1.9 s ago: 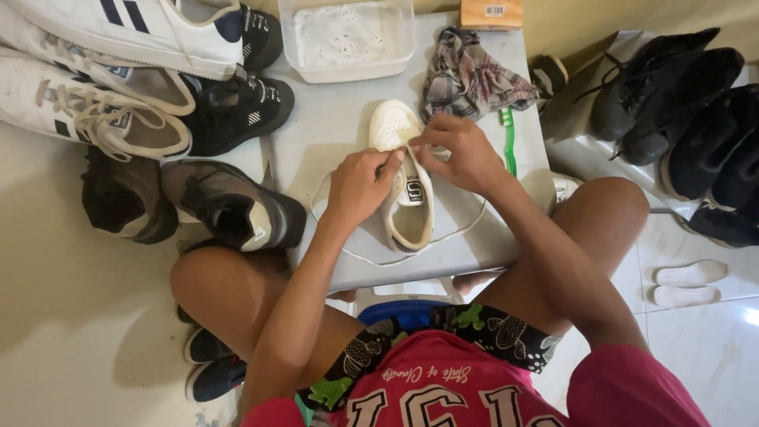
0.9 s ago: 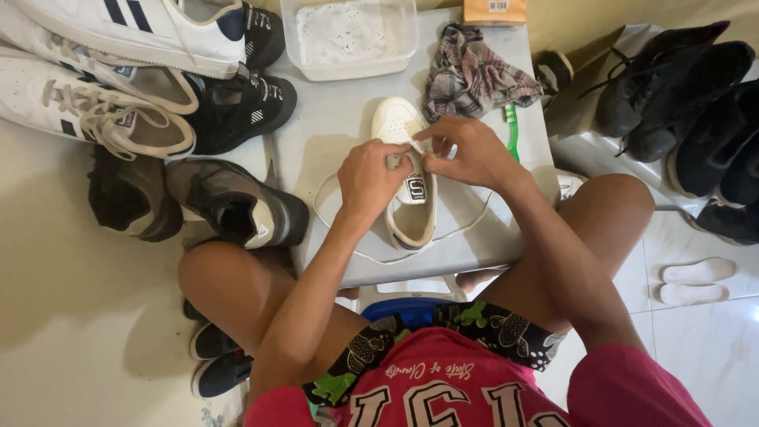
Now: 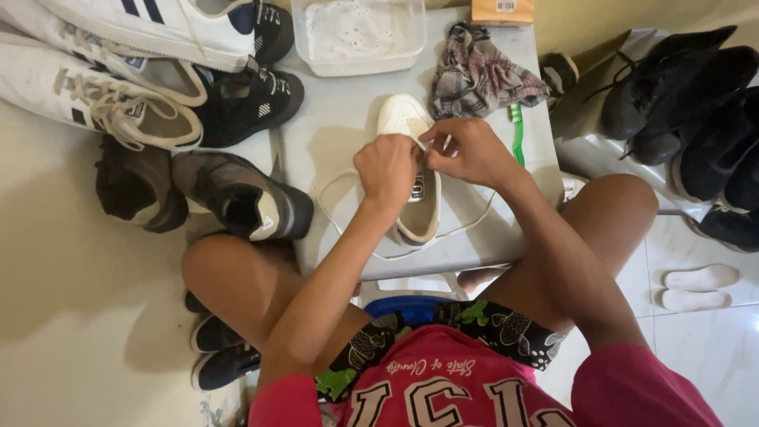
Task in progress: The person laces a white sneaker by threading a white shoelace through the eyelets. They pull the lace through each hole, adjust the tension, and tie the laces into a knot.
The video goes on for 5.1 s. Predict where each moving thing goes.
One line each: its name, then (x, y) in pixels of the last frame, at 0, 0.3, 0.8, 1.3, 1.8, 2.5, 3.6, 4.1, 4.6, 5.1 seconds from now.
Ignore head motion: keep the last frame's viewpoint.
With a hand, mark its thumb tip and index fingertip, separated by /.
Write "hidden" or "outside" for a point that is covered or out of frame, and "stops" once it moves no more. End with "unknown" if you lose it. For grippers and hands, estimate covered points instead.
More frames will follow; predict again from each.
left hand: (406, 150)/(409, 158) (410, 147)/(410, 152) (411, 147)/(409, 154) (411, 149)/(413, 159) (419, 154)/(418, 147) (415, 140)/(412, 142) (406, 147)/(405, 149) (334, 110)/(335, 115) (411, 143)/(406, 147) (393, 136)/(394, 131)
right hand: (426, 156)/(424, 140) (427, 155)/(426, 137) (427, 158)/(425, 138) (434, 154)/(420, 142) (443, 152)/(425, 135) (436, 154)/(421, 126) (435, 152)/(427, 114) (430, 154)/(422, 124) (415, 147)/(416, 144) (495, 86)/(496, 87)

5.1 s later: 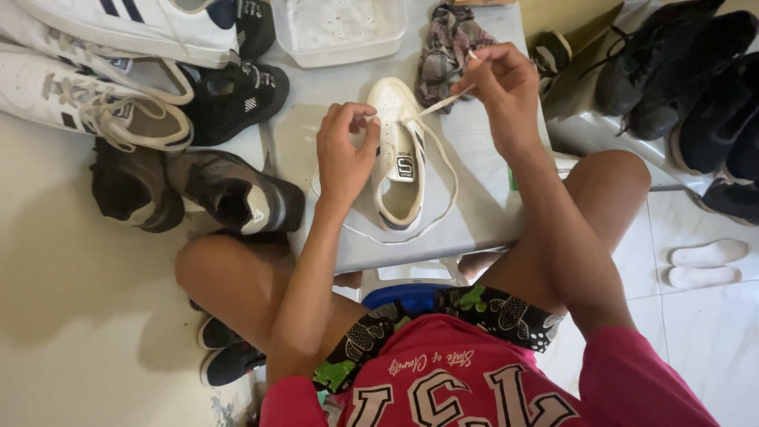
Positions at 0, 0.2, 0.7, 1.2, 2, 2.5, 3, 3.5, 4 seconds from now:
left hand: (374, 121)/(374, 116) (382, 123)/(383, 119) (377, 126)/(379, 125) (380, 125)/(383, 123) (379, 119)/(376, 109) (397, 144)/(376, 127) (381, 136)/(373, 132) stops
right hand: (470, 63)/(472, 64) (478, 65)/(479, 67) (488, 52)/(487, 60) (489, 56)/(484, 62) (417, 94)/(412, 82) (397, 129)/(395, 116) (391, 126)/(397, 120) (395, 128)/(399, 126) (395, 131)/(399, 134)

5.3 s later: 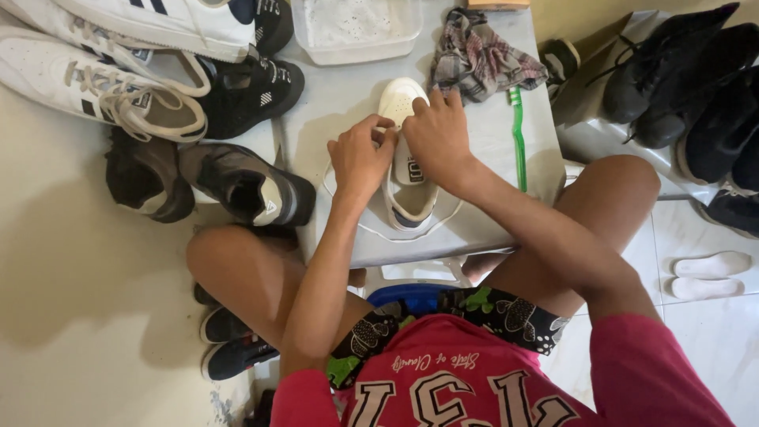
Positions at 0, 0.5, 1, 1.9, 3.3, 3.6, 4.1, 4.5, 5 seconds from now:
white sneaker with navy stripes: (408, 154) (407, 154) (407, 156) (424, 161) (398, 153) stops
white shoelace: (401, 241) (399, 241) (400, 242) (419, 234) (387, 232) stops
left hand: (391, 131)/(394, 127) (390, 131)/(393, 127) (397, 137)/(397, 128) (405, 148)/(399, 158) (396, 141)/(378, 157) (384, 117)/(376, 124) (387, 128)/(381, 123) stops
right hand: (413, 132)/(418, 133) (407, 127)/(411, 130) (425, 101)/(421, 103) (500, 53)/(502, 52) (448, 36)/(444, 37) (405, 113)/(406, 112) (399, 121)/(402, 121) (397, 133)/(402, 130) (400, 127)/(403, 129)

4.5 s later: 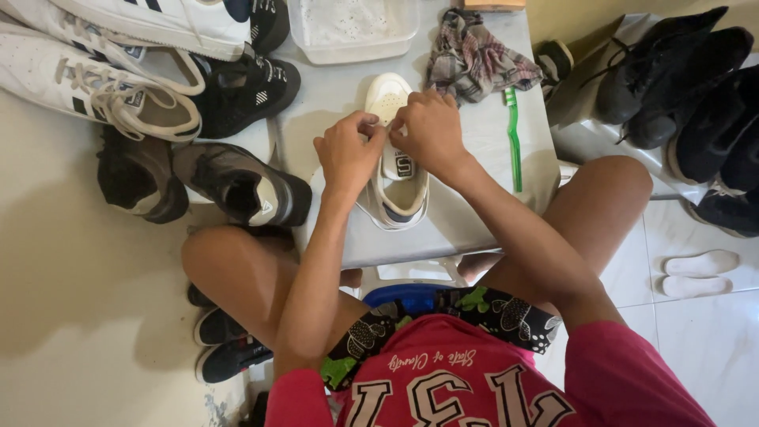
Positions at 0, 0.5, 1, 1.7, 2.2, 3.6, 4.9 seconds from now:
left hand: (380, 129)/(379, 124) (381, 126)/(383, 123) (382, 126)/(385, 124) (376, 119)/(381, 113) (393, 148)/(379, 115) (383, 137)/(377, 121) (386, 135)/(384, 128)

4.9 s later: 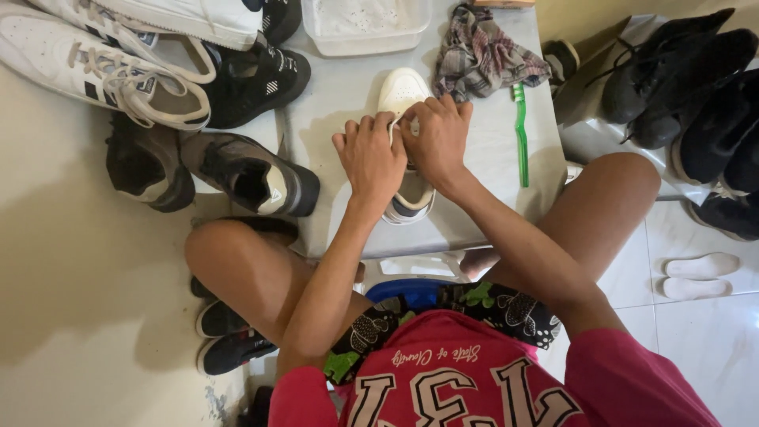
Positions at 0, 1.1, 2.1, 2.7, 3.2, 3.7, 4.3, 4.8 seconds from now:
white shoelace: (396, 223) (397, 224) (419, 213) (427, 199) (434, 195) stops
left hand: (394, 127)/(393, 119) (398, 128)/(391, 112) (384, 114)/(386, 118) (377, 117)/(383, 117) (404, 134)/(400, 135) (406, 133)/(402, 133) (414, 138)/(406, 134) (385, 109)/(377, 102)
right hand: (408, 122)/(411, 123) (404, 125)/(406, 120) (408, 116)/(416, 112) (419, 110)/(427, 124) (410, 122)/(413, 119) stops

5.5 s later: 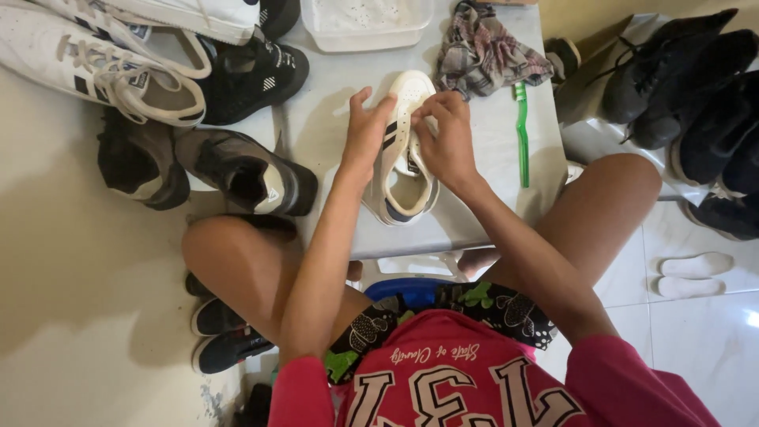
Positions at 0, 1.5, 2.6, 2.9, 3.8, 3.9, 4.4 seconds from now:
white sneaker with navy stripes: (406, 147) (377, 139) (374, 140) (374, 139) (378, 144) (375, 142) (365, 133)
white shoelace: (435, 196) hidden hidden hidden (413, 189) (423, 191) hidden
left hand: (391, 95)/(366, 91) (338, 116)/(351, 118) (331, 126)/(345, 123) (335, 126)/(347, 123) (326, 117)/(337, 121) (319, 117)/(333, 121) (306, 117)/(319, 118)
right hand: (415, 116)/(416, 118) (404, 179)/(398, 174) (391, 164)/(392, 166) (399, 162)/(398, 165) (413, 197)/(421, 190) (412, 199)/(424, 185) (399, 184)/(397, 177)

